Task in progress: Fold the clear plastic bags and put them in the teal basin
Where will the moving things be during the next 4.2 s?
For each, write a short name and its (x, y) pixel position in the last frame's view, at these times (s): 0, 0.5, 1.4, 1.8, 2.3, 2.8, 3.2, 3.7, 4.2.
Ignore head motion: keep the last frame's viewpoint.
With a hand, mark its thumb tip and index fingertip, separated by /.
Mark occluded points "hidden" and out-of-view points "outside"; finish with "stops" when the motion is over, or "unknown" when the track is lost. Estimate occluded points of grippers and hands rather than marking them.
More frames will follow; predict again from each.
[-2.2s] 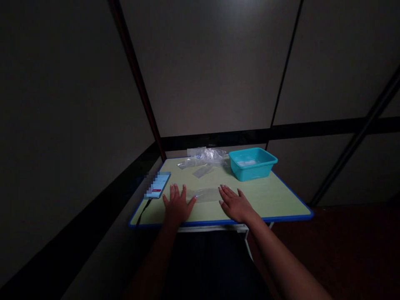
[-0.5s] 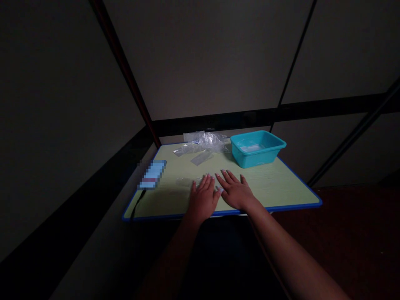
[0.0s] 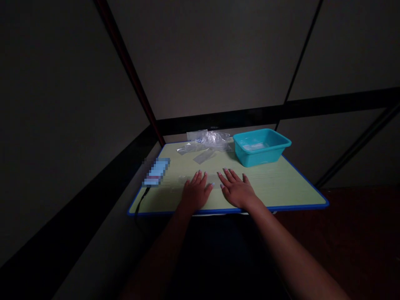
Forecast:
left hand: (211, 186)/(207, 175) (191, 183)/(183, 175) (199, 191)/(199, 178) (191, 188)/(187, 175) (223, 193)/(218, 177) (214, 190)/(206, 176) (215, 190)/(207, 176) unknown

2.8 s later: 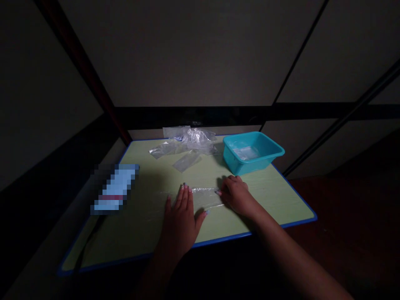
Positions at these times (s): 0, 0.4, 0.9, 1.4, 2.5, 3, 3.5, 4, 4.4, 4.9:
clear plastic bag: (194, 200) (195, 200) (195, 200) (195, 198) (196, 197) (179, 199) (174, 195) (188, 198) (189, 196) (184, 198)
right hand: (220, 192)/(223, 191) (221, 192)/(219, 182) (223, 187)/(224, 183) (215, 195)/(216, 187) (216, 186)/(217, 179) (197, 180)/(197, 169) (177, 163)/(180, 165) (195, 212)/(197, 193) unknown

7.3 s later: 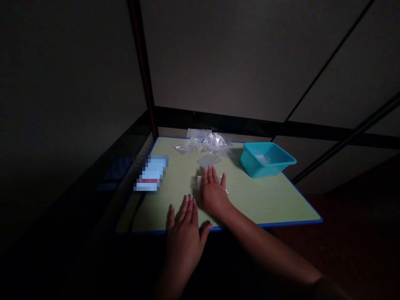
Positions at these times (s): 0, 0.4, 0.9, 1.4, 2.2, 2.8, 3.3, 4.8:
left hand: (208, 221)/(198, 201) (208, 219)/(198, 202) (194, 214)/(191, 195) (188, 214)/(193, 204) (188, 216)/(193, 204) (175, 211)/(190, 194) (174, 207)/(193, 190) (174, 214)/(196, 196)
right hand: (200, 191)/(205, 170) (194, 193)/(197, 174) (192, 191)/(195, 175) (192, 192)/(193, 174) (184, 196)/(191, 176) (184, 193)/(191, 176) (188, 189)/(192, 173) (221, 200)/(222, 179)

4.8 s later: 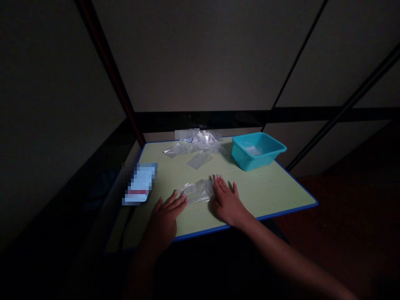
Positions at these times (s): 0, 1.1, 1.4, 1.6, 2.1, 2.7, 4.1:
left hand: (168, 222)/(189, 200) (173, 217)/(190, 199) (201, 217)/(205, 203) (200, 217)/(204, 203) (189, 217)/(193, 210) (186, 219)/(191, 210) (202, 202)/(202, 187)
right hand: (215, 200)/(214, 178) (216, 203)/(206, 182) (215, 203)/(205, 182) (216, 204)/(202, 183) (215, 204)/(198, 189) (221, 209)/(199, 195) (219, 207)/(211, 188)

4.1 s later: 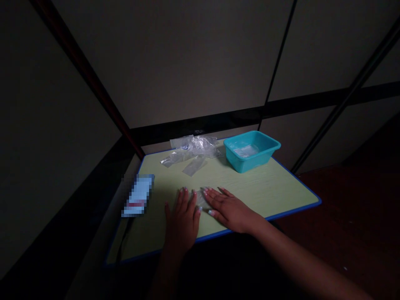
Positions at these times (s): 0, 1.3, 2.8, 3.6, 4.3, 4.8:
clear plastic bag: (199, 198) (199, 198) (201, 199) (199, 200) (205, 201) (219, 178)
left hand: (196, 209)/(196, 193) (214, 207)/(209, 191) (195, 208)/(192, 191) (200, 211)/(199, 196) (199, 204)/(202, 187) (217, 181)/(214, 189)
right hand: (211, 214)/(203, 194) (202, 221)/(198, 192) (209, 191)/(211, 183) (204, 189)/(205, 182) (208, 192)/(209, 192) (224, 174)/(225, 168)

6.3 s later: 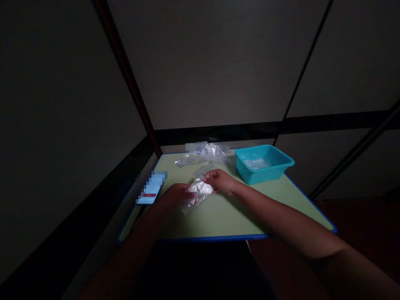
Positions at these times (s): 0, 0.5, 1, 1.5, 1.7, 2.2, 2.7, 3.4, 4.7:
clear plastic bag: (198, 193) (203, 198) (196, 190) (207, 196) (214, 206) (218, 208) (222, 210) (221, 207) (200, 206)
left hand: (196, 194)/(196, 197) (196, 198)/(195, 194) (199, 190)/(198, 185) (199, 200)/(206, 197) (210, 219)/(211, 203) (224, 219)/(216, 197) (231, 221)/(220, 197) (234, 225)/(218, 197) (206, 236)/(203, 214)
right hand: (201, 181)/(206, 183) (207, 187)/(212, 189) (200, 178)/(202, 179) (219, 199)/(214, 200) (227, 211)/(221, 212) (232, 215)/(227, 216) (233, 199)/(237, 198) (229, 205)/(228, 190) (201, 205)/(199, 194)

